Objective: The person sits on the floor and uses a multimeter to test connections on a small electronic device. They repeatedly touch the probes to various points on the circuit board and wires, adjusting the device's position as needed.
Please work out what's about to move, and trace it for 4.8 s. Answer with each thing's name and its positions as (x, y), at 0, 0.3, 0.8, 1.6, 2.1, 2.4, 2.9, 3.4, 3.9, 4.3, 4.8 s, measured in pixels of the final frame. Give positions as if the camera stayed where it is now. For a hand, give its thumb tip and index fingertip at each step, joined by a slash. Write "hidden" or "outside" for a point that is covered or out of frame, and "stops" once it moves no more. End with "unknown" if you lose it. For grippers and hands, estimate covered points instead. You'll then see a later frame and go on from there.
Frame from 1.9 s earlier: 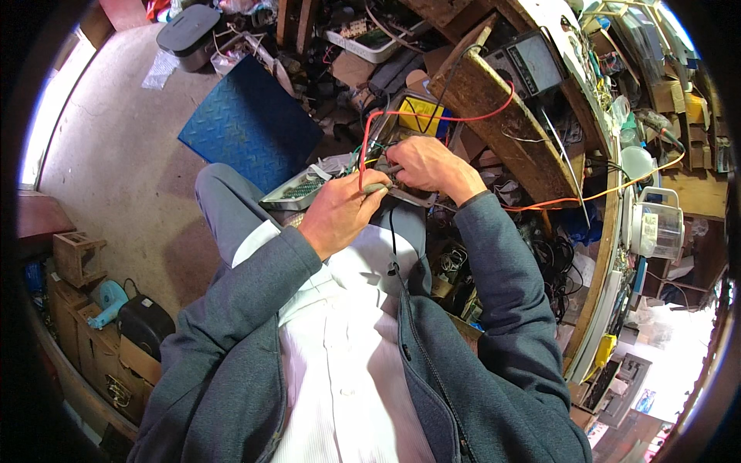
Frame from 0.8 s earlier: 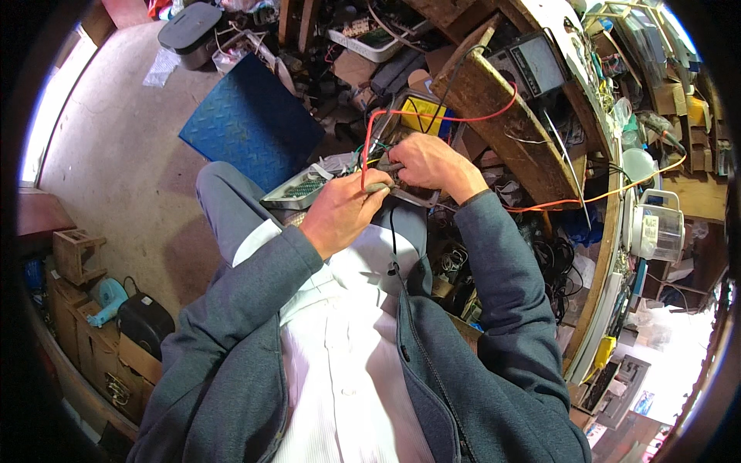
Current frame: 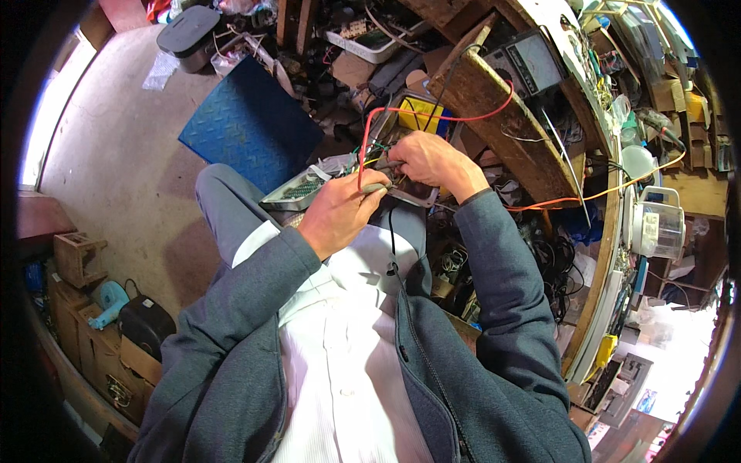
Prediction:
grey multimeter probe with red lead: (372, 189) (370, 188) (371, 188) (368, 190) (365, 191) (364, 191) (359, 192) (352, 189) (355, 189) stops
grey multimeter probe with black lead: (394, 164) (393, 164) (400, 161) (435, 172) (433, 175) (433, 173) (425, 175) (416, 174) (425, 173) stops
left hand: (380, 194)/(386, 183) (379, 195)/(385, 183) (379, 194)/(385, 183) (379, 195)/(382, 184) (377, 196)/(380, 184) stops
right hand: (406, 167)/(399, 163) (404, 170)/(398, 164) (408, 168)/(404, 159) (415, 168)/(426, 169) (413, 170)/(421, 171) (413, 171)/(421, 170) (408, 172)/(416, 173) (402, 171)/(415, 175) (407, 171)/(415, 169) stops

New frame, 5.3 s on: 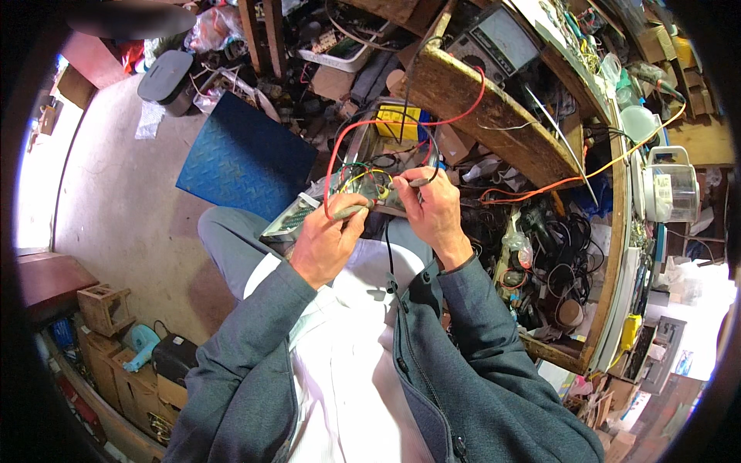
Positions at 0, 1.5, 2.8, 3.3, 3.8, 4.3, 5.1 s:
grey multimeter probe with black lead: (415, 183) (416, 189) (421, 187) (423, 189) (424, 188) (452, 176) (421, 175)
right hand: (395, 183)/(406, 181) (396, 184)/(405, 185) (399, 182)/(408, 184) (401, 183)/(412, 186) (402, 182)/(411, 184) (430, 165)/(435, 166) (405, 175)/(411, 170)

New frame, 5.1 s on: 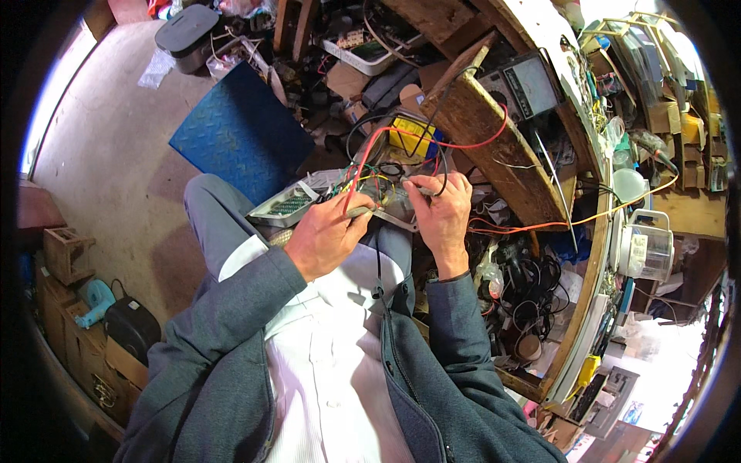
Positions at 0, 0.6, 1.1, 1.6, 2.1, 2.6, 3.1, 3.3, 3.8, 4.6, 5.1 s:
grey multimeter probe with black lead: (424, 190) (429, 192) (431, 194) (450, 195) (477, 182) (467, 167) (460, 158) (454, 155) (450, 156) (450, 157) (458, 155)
right hand: (408, 186)/(416, 183) (413, 183)/(421, 183) (411, 184)/(418, 184) (431, 185)/(438, 185) (463, 171)/(471, 171) (458, 159)/(462, 156) (451, 156)/(457, 152) (448, 157)/(454, 153) (444, 159)/(451, 152) (443, 158)/(451, 153) (450, 152)/(456, 152)

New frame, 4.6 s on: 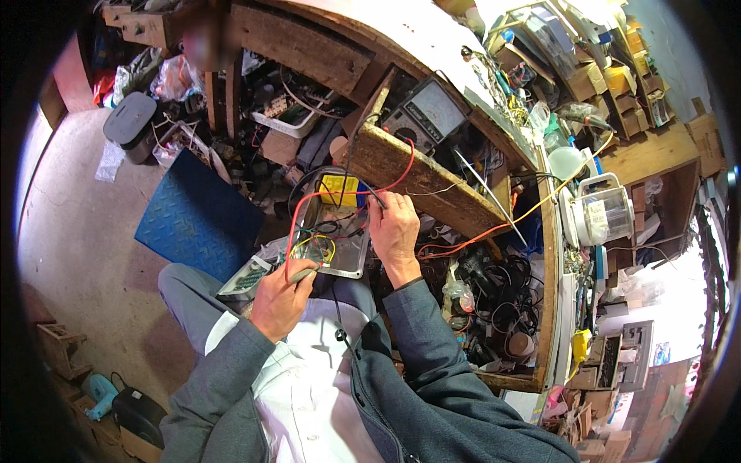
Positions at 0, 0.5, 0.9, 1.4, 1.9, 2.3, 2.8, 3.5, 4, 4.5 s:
grey multimeter probe with black lead: (379, 200) (384, 197) (387, 215) (359, 243) (365, 241) (370, 235) (374, 241) (361, 246) (357, 248) (351, 247)
right hand: (373, 203)/(378, 197) (377, 197)/(382, 195) (368, 209)/(377, 213) (342, 239)/(350, 240) (346, 238)/(353, 239) (355, 231)/(361, 230) (354, 236)/(361, 237) (344, 242)/(353, 246) stops

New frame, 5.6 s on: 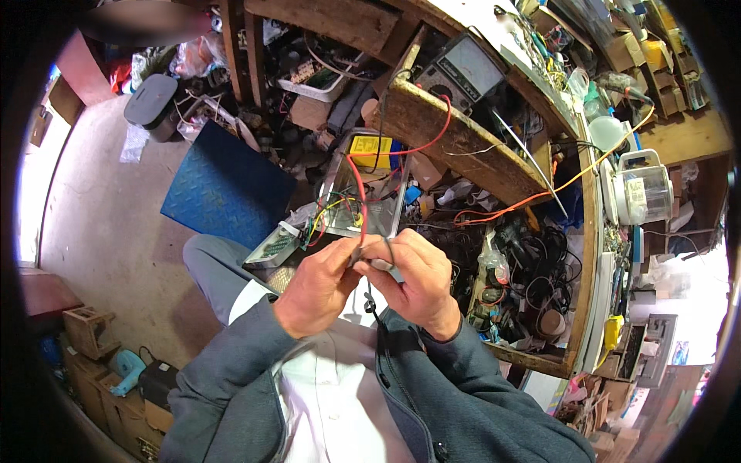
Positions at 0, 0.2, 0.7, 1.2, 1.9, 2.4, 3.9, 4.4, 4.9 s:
grey multimeter probe with red lead: (353, 255) (309, 218) (283, 160) (315, 164) (352, 162) (351, 161) (358, 158) (365, 162) (351, 150)
grey multimeter probe with black lead: (380, 264) (318, 213) (294, 155) (333, 159) (365, 159) (363, 158) (368, 157) (374, 160) (362, 152)
thin red battery wire: (394, 175) (394, 175) (394, 175) (390, 188) (393, 172) (373, 180) (378, 177) (401, 172) (362, 187)
left hand: (362, 271)/(374, 242) (328, 231)/(328, 227) (309, 180)/(302, 178) (327, 179)/(336, 181) (362, 186)/(352, 180) (363, 183)/(356, 183) (363, 181)/(356, 181) (369, 183)/(360, 185) (365, 165)/(355, 172)
right hand: (360, 267)/(368, 250) (372, 237)/(374, 220) (405, 203)/(408, 198) (396, 202)/(399, 199) (404, 182)/(406, 178) (385, 172)/(392, 175) (389, 168)/(394, 167) (423, 160)/(426, 158) (374, 193)/(375, 187)

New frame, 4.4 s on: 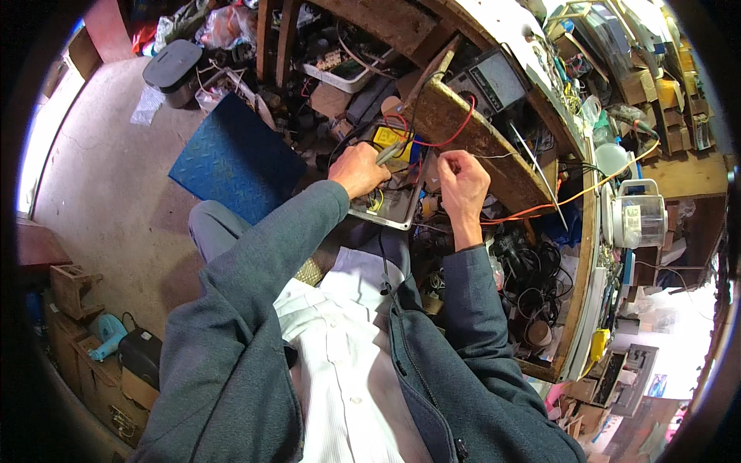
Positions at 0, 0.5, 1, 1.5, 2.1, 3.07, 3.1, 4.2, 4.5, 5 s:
grey multimeter probe with red lead: (384, 153) (373, 140) (363, 126) hidden hidden hidden hidden (357, 127) (357, 128) (365, 129)
grey multimeter probe with black lead: (393, 153) (383, 143) (369, 125) hidden hidden hidden hidden (367, 130) (368, 130) (374, 133)
yellow and blue battery: (396, 142) (396, 142) (396, 142) (406, 150) (404, 150) (382, 151) stops
thin red battery wire: (421, 166) (385, 173) (372, 185) (367, 186) (371, 189) (391, 173) (392, 173) (383, 181) stops
left hand: (386, 173)/(376, 174) (385, 156)/(372, 161) (363, 139)/(367, 130) (378, 152)/(390, 139) (382, 152)/(394, 135) (376, 167)/(373, 139) (376, 167)/(374, 139) (377, 140)/(374, 140) (377, 139)/(379, 138) (383, 142)/(382, 140)
right hand: (440, 159)/(444, 157) (391, 182)/(394, 177) (380, 185)/(383, 181) (375, 190)/(377, 185) (376, 190)/(378, 184) (410, 160)/(413, 155) (409, 159)/(412, 154) (393, 145)/(397, 143) stops

